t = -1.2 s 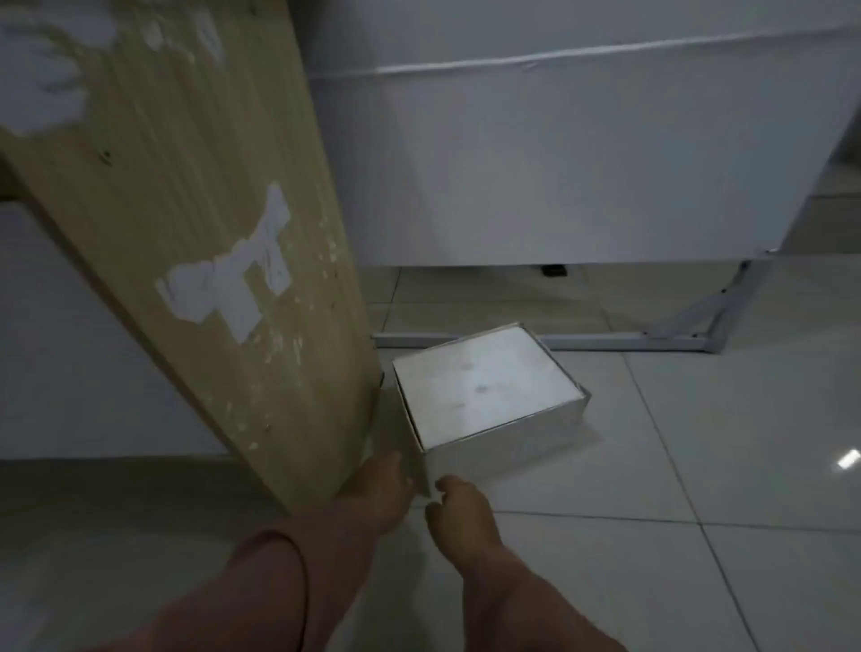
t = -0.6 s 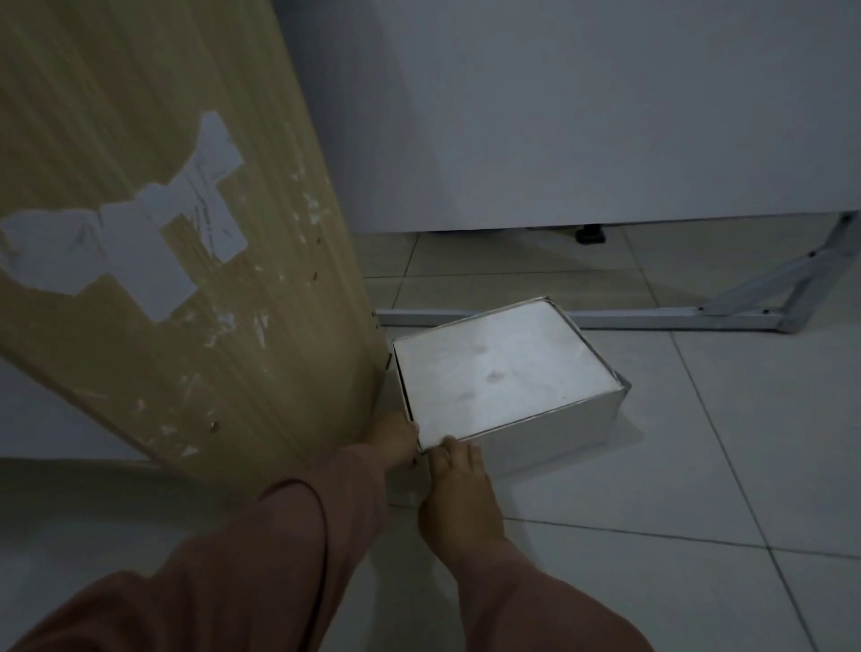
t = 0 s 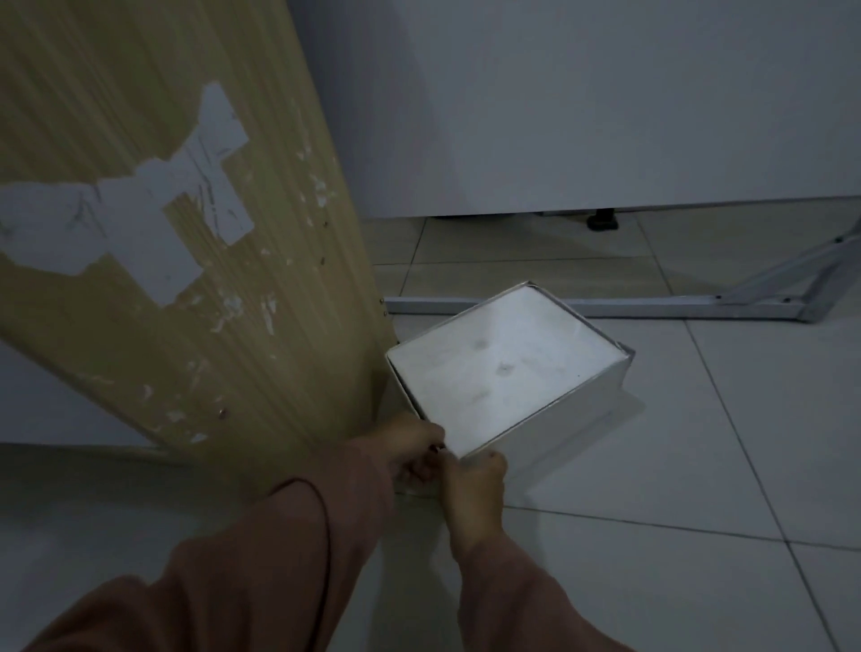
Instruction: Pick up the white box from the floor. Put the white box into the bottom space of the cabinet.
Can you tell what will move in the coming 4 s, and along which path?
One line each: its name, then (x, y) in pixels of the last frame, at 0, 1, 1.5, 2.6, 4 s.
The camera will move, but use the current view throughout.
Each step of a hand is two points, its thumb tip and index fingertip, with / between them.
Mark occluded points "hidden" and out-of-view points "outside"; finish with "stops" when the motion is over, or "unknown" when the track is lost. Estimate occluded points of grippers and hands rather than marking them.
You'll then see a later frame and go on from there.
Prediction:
white cardboard box: (509, 380) (494, 394) (516, 400) (470, 432) outside
left hand: (438, 443)/(441, 454) (405, 390)/(395, 396) (420, 364)/(426, 382) (387, 433)/(412, 451) outside
right hand: (438, 452)/(461, 461) (481, 486)/(508, 459) (532, 528)/(534, 481) (544, 462)/(540, 457) outside

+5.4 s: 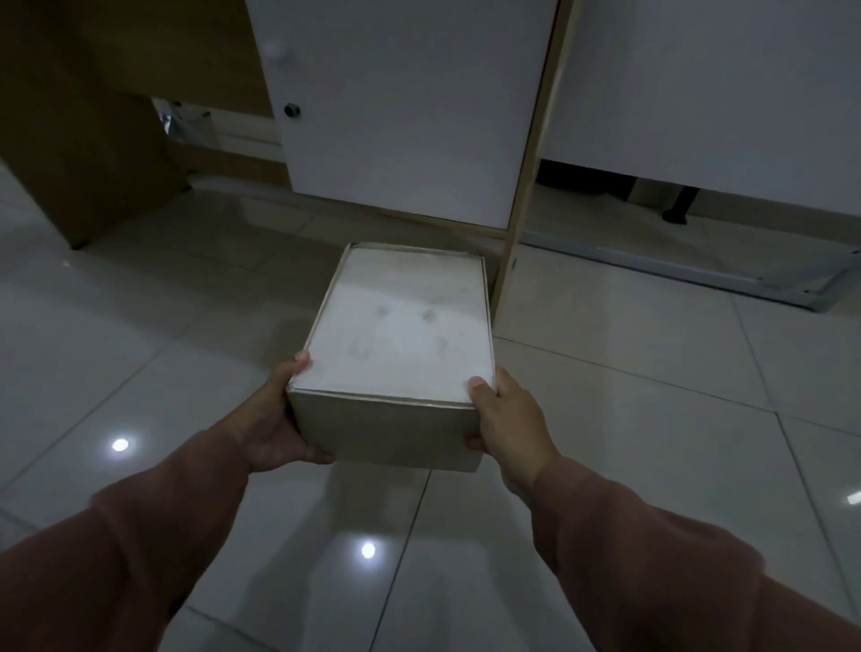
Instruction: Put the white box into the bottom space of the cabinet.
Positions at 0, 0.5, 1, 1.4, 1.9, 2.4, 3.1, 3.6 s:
white cardboard box: (398, 350) (403, 340) (397, 336) (398, 334) (408, 317) (430, 293) (441, 284) (445, 275)
left hand: (310, 356)/(346, 378) (336, 339)/(358, 360) (337, 348)/(343, 352) (385, 381)/(343, 365) (402, 365)/(348, 353) (425, 336)/(375, 332) (441, 312)/(389, 311) (446, 307)/(451, 301)
right hand: (468, 371)/(460, 368) (455, 362)/(458, 356) (424, 386)/(440, 361) (421, 408)/(403, 370) (417, 382)/(416, 365) (444, 375)/(443, 336) (458, 375)/(459, 332) (458, 362)/(460, 320)

